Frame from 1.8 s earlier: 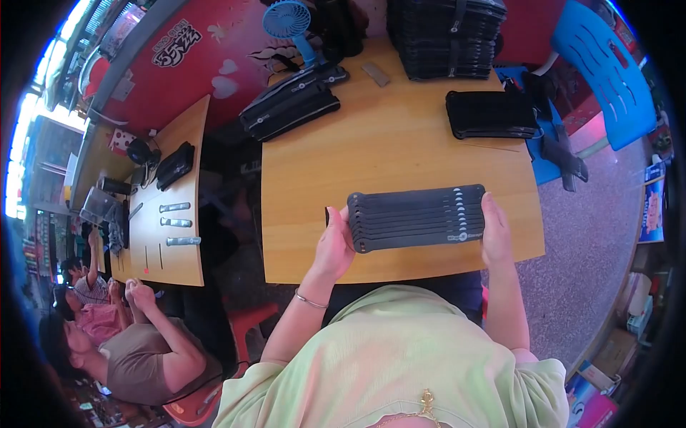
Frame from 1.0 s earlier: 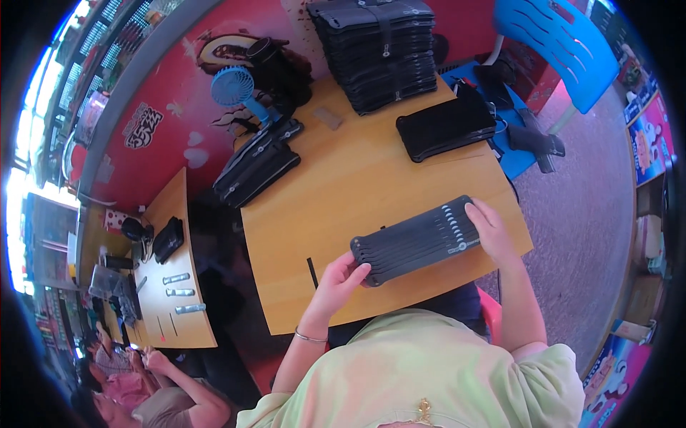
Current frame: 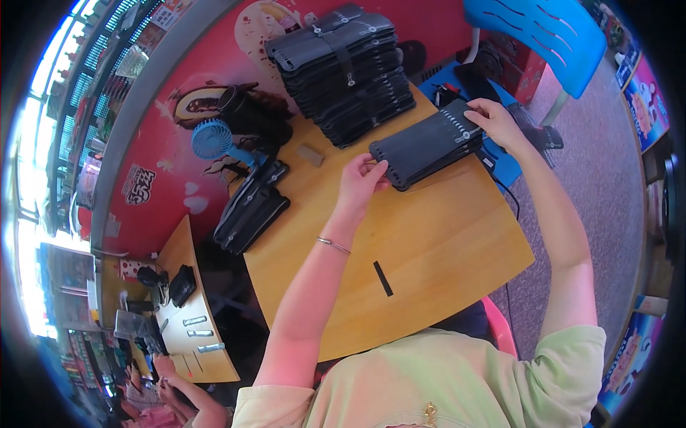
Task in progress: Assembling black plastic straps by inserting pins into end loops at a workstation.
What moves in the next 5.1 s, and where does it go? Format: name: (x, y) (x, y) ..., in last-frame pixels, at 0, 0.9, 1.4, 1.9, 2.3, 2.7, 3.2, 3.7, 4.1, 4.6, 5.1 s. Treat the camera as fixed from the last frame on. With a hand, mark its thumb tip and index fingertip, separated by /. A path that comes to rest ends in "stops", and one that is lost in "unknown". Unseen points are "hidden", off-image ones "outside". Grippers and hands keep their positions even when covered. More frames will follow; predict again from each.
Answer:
uneven bundle of black straps: (253, 187) (253, 187) (253, 187) (253, 187) (253, 187) (253, 187) (253, 187) (260, 186) (259, 186) (263, 193) (277, 200)
thick bundle of black straps: (255, 220) (255, 220) (255, 220) (255, 220) (255, 220) (255, 220) (255, 220) (255, 220) (255, 220) (258, 232) (265, 245)
left hand: (389, 159)/(386, 154) (387, 162)/(372, 147) (390, 165)/(371, 151) (393, 165)/(367, 150) (354, 180)/(352, 176) (253, 227)/(250, 223) (247, 190)/(237, 185) (245, 181)/(241, 180) (247, 185)/(243, 186) (256, 190)/(247, 189) (275, 197)/(266, 193)
right hand: (468, 110)/(468, 108) (467, 113)/(468, 107) (467, 118)/(470, 107) (469, 121)/(474, 106) (501, 118)/(501, 105) (455, 235)/(459, 239) (447, 240)/(453, 241) stops

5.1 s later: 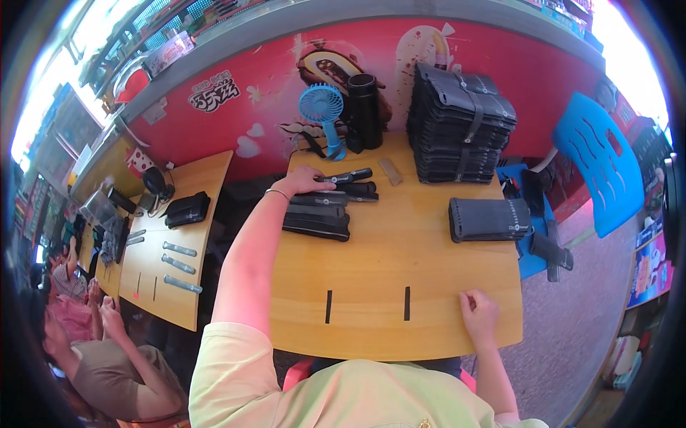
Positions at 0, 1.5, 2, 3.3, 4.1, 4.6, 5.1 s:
uneven bundle of black straps: (331, 187) (327, 232) (332, 208) (336, 263) (350, 274) (330, 306) (260, 256)
thick bundle of black straps: (311, 219) (301, 181) stops
narrow stack of black straps: hidden hidden hidden hidden hidden (388, 301) (454, 275)
left hand: (336, 184)/(324, 175) (328, 237)/(325, 220) (324, 220)/(321, 200) (348, 289)/(349, 278) (372, 300)/(369, 280) (326, 325)/(334, 308) (268, 257)/(276, 252)
right hand: (466, 292)/(470, 296) (469, 290)/(472, 292) (467, 291)/(470, 293) (373, 265)/(377, 244) (377, 294)/(373, 274) (416, 310)/(407, 297) (491, 305)/(486, 295)

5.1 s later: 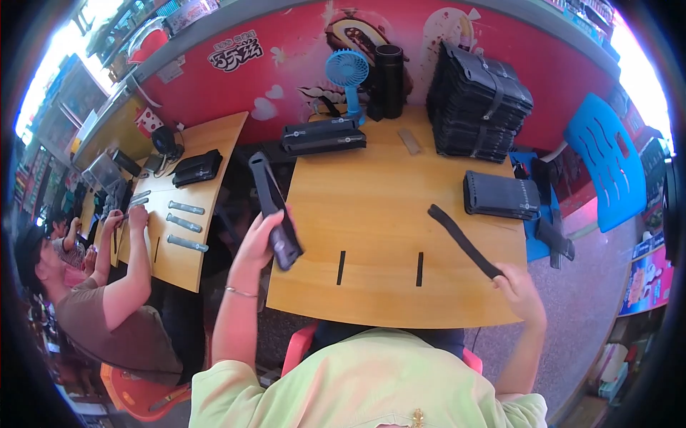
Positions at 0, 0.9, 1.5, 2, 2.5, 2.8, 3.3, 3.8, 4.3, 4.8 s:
uneven bundle of black straps: (275, 211) (336, 159) stops
narrow stack of black straps: (467, 244) (406, 279) (346, 224) (345, 227) (325, 248) (324, 257) (309, 260) stops
thin wooden pin: (498, 227) (498, 227) hidden hidden (371, 295) (365, 298) (368, 297) (371, 293) stops
left hand: (284, 212)/(292, 208) (394, 285)/(401, 262) (341, 250)/(356, 251) (333, 244)/(350, 245) (330, 259)/(340, 253) (328, 266)/(340, 249) (324, 265)/(327, 253) stops
right hand: (502, 277)/(497, 266) (451, 290)/(446, 277) (496, 239)/(498, 231) (478, 279)/(479, 269) (398, 308)/(382, 290) (395, 311)/(376, 291) (401, 314)/(381, 293) (402, 310)/(383, 288) stops

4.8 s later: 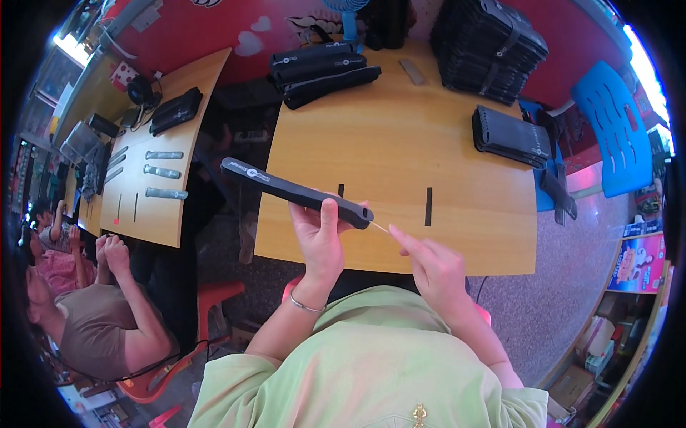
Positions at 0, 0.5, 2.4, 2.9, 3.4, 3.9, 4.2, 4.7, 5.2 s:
narrow stack of black straps: (299, 194) (289, 199) (294, 213) (295, 213) (315, 198) (324, 186) (337, 174) (354, 170) (400, 197)
thin wooden pin: (382, 228) (381, 221) (386, 220) (390, 228) (378, 210) (382, 216) (380, 228) (388, 227) (412, 217)
left hand: (328, 196)/(324, 190) (361, 208)/(333, 189) (360, 210)/(335, 193) (365, 212)/(341, 195) (364, 207)/(355, 192) (389, 221)/(363, 179) (386, 234)/(361, 175) (395, 227)/(389, 192) (389, 251)/(392, 240)
right hand: (420, 251)/(398, 228) (410, 248)/(396, 220) (407, 237)/(398, 216) (408, 232)/(399, 220) (401, 232)/(397, 208) (399, 226)/(397, 211) (398, 232)/(394, 225) (401, 233)/(400, 228) (435, 211)/(434, 208)

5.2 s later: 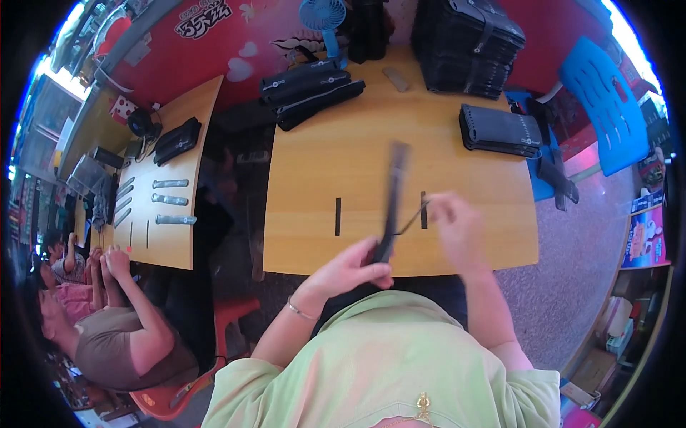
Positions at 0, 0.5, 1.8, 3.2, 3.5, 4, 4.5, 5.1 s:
narrow stack of black straps: (392, 204) (359, 207) (340, 245) (312, 190) (304, 197) (300, 203) (302, 232) (312, 177)
single black strap with white logo: (411, 221) (393, 216) (466, 151) (448, 135) stops
thin wooden pin: (402, 223) (423, 212) hidden hidden (380, 213) (380, 212) (384, 216) (372, 199)
left hand: (386, 256)/(389, 245) (346, 251)/(355, 248) (307, 273)/(311, 281) (361, 215)/(363, 201) (363, 205)/(358, 192) (365, 205)/(357, 193) (375, 210)/(354, 198) (370, 199)/(350, 171)
right hand: (426, 214)/(426, 211) (438, 210)/(428, 196) (509, 116)/(500, 114) (435, 182)/(434, 162) (402, 226)/(387, 196) (402, 226)/(387, 198) (396, 224)/(387, 199) (386, 209)/(383, 197)

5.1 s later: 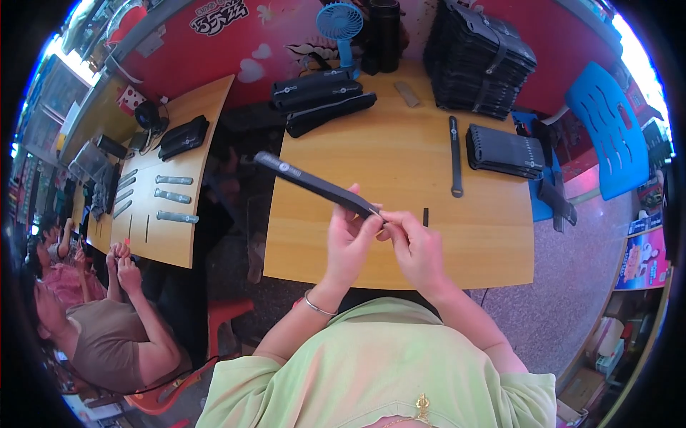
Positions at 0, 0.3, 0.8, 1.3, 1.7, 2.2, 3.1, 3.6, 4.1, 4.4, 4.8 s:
narrow stack of black straps: (320, 187) (334, 178) (334, 195) (333, 180) (380, 188) (293, 226) (317, 191) (318, 190) (315, 191) (310, 196) (308, 199)
single black strap with white logo: hidden hidden hidden (338, 186) (382, 197) (521, 134) (439, 153) stops
thin wooden pin: (378, 214) (381, 219) (379, 220) (398, 230) hidden hidden (446, 178) (441, 190) (409, 209) (380, 225) (383, 225)
left hand: (376, 213)/(358, 184) (386, 227)/(370, 187) (386, 247)/(383, 220) (360, 218)/(363, 213) (383, 227)/(389, 238) (288, 264)/(291, 270) (326, 220)/(342, 219) (337, 224)/(348, 213) (356, 217)/(357, 196) (365, 214)/(360, 193) (369, 216)/(360, 195)
right hand: (391, 224)/(389, 213) (401, 224)/(395, 217) (410, 226)/(401, 213) (401, 249)/(400, 213) (404, 225)/(403, 214) (534, 132)/(529, 130) (442, 187)/(453, 170) (441, 195)/(447, 179) (421, 218)/(412, 193) (403, 238)/(387, 212) (401, 238)/(389, 211)

